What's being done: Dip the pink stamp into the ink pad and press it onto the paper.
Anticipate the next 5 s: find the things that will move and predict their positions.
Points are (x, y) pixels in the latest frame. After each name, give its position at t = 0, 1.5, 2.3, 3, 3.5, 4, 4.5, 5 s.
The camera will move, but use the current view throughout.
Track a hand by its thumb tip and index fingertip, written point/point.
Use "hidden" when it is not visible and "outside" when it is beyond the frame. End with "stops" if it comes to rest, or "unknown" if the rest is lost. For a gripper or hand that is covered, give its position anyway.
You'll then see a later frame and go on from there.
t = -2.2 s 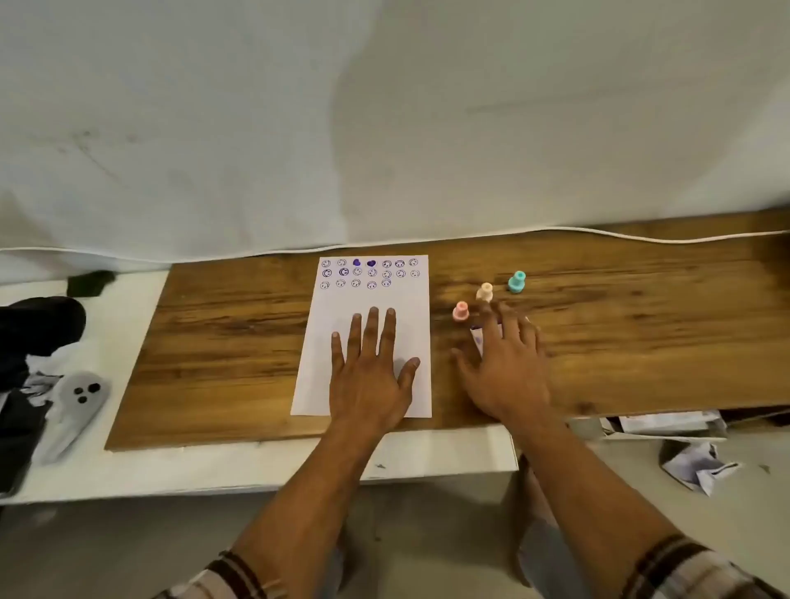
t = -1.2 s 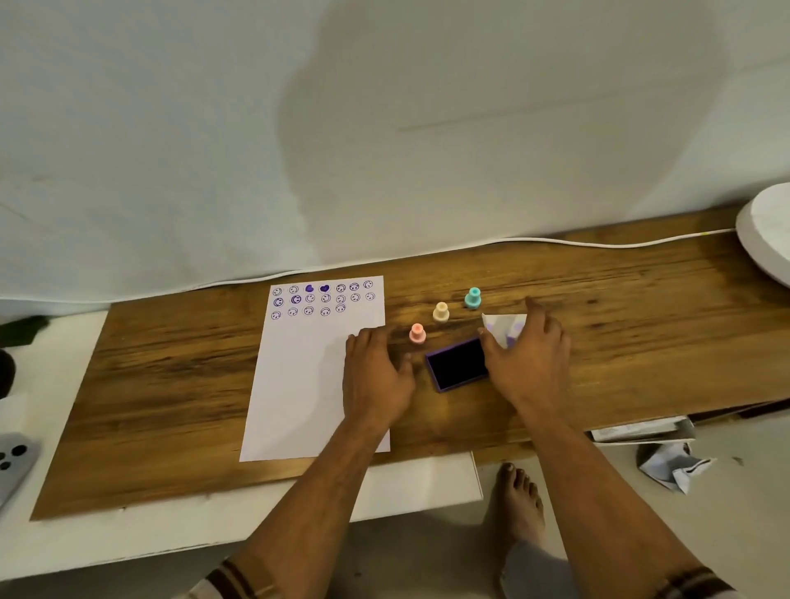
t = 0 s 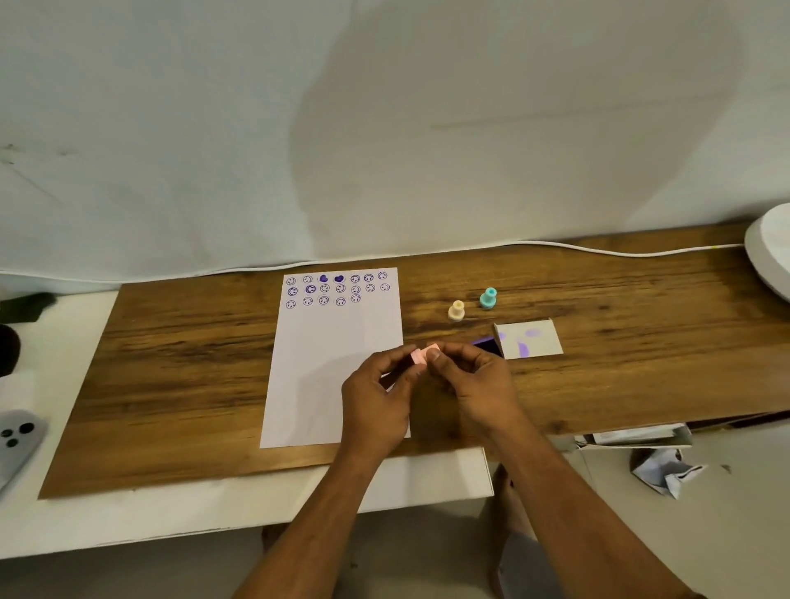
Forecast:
pink stamp: (430, 353) (463, 358) (411, 303) (369, 297) (366, 298) (379, 288) (394, 277) (401, 355)
pink stamp cap: (417, 357) (353, 352) (344, 349) (343, 349) (343, 349) (342, 350) (337, 347) (378, 354)
left hand: (421, 367)/(414, 347) (360, 358)/(349, 343) (349, 356)/(341, 343) (349, 358)/(342, 346) (349, 357)/(342, 345) (347, 355)/(341, 344) (346, 354)/(337, 338) (379, 366)/(377, 349)
right hand: (432, 354)/(431, 345) (465, 360)/(458, 342) (406, 305)/(411, 288) (375, 299)/(370, 284) (378, 300)/(367, 290) (377, 294)/(372, 287) (398, 289)/(397, 279) (404, 367)/(402, 344)

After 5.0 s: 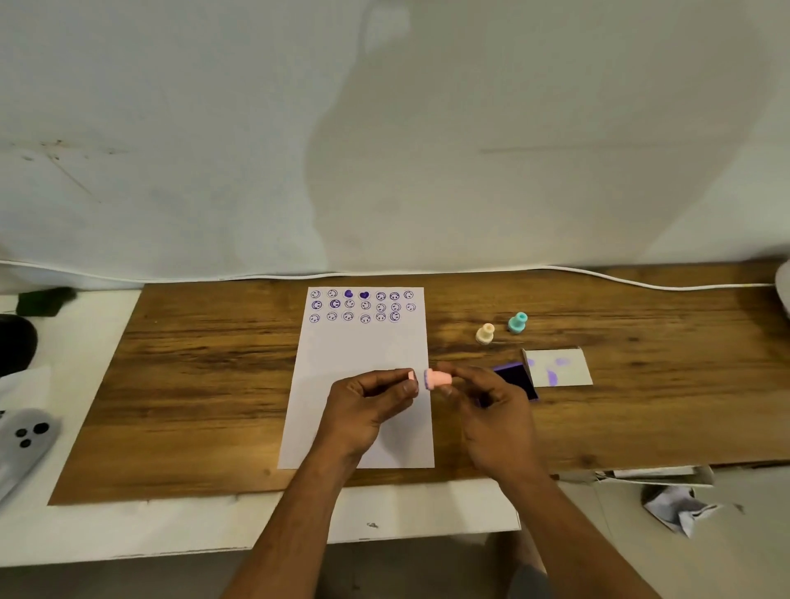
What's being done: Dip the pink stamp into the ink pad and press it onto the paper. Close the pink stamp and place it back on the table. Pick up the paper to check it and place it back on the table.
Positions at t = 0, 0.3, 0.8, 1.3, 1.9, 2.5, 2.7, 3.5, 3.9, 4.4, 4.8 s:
pink stamp: (438, 379) (434, 377) (434, 382) (466, 351) stops
pink stamp cap: (411, 375) (417, 378) (421, 381) (459, 352) (460, 359) stops
white ink-stained ink pad lid: (558, 367) (558, 367) (558, 367) (558, 367) (549, 357) (528, 374) (503, 385) (513, 384) (500, 382) stops
white paper with purple stamp marks: (360, 373) (360, 373) (360, 373) (360, 373) (360, 373) (360, 373) (360, 373) (360, 373) (360, 373) (363, 368) (349, 342)
left hand: (412, 388)/(409, 369) (419, 388)/(416, 368) (423, 389)/(421, 374) (412, 370)/(403, 352) (397, 371)/(395, 353) (396, 369)/(393, 351) (397, 371)/(395, 354) (381, 367)/(381, 350) (350, 376)/(309, 348) (328, 350)/(297, 339) (304, 354)/(301, 346)
right hand: (440, 391)/(441, 368) (440, 388)/(440, 364) (440, 391)/(438, 368) (466, 360)/(474, 341) (525, 346)/(573, 330) (492, 373)/(555, 344) (468, 382)/(526, 351) (468, 370)/(529, 347) (386, 410)/(399, 368) (389, 412)/(404, 368) (398, 393)/(424, 355)

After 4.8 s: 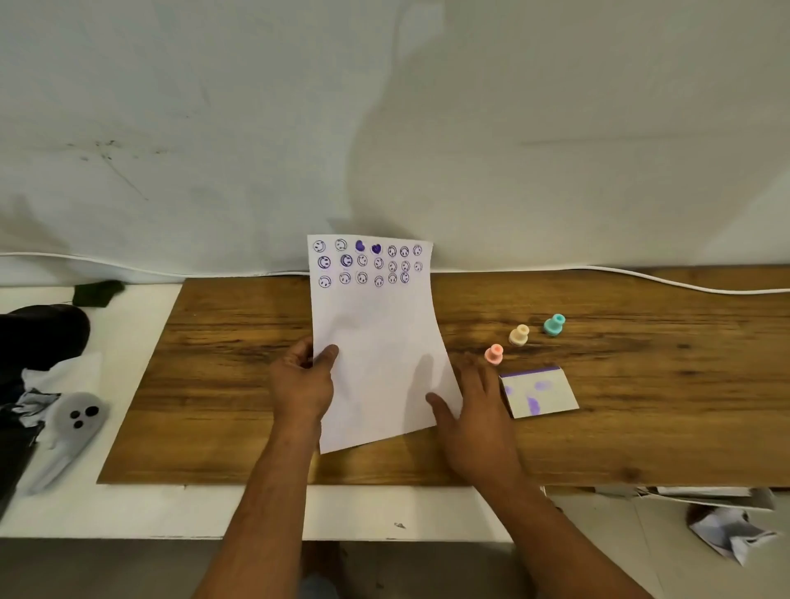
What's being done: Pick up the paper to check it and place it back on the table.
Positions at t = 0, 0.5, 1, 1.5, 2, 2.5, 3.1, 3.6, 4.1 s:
white paper with purple stamp marks: (379, 340) (394, 365) (405, 335) (408, 325) (410, 323) (406, 335) (392, 374) stops
left hand: (334, 350)/(332, 341) (343, 363)/(335, 348) (346, 347)/(340, 333) (349, 340)/(343, 328) (351, 338)/(344, 328) (348, 344)/(336, 333) (357, 368)/(337, 350) (354, 374)/(334, 338) (367, 376)/(359, 350)
right hand: (428, 393)/(455, 355) (458, 360)/(466, 352) (473, 347)/(477, 341) (479, 338)/(482, 333) (481, 337)/(485, 331) (474, 341)/(478, 336) (441, 408)/(443, 383) (422, 403)/(426, 364) (420, 404)/(425, 366)

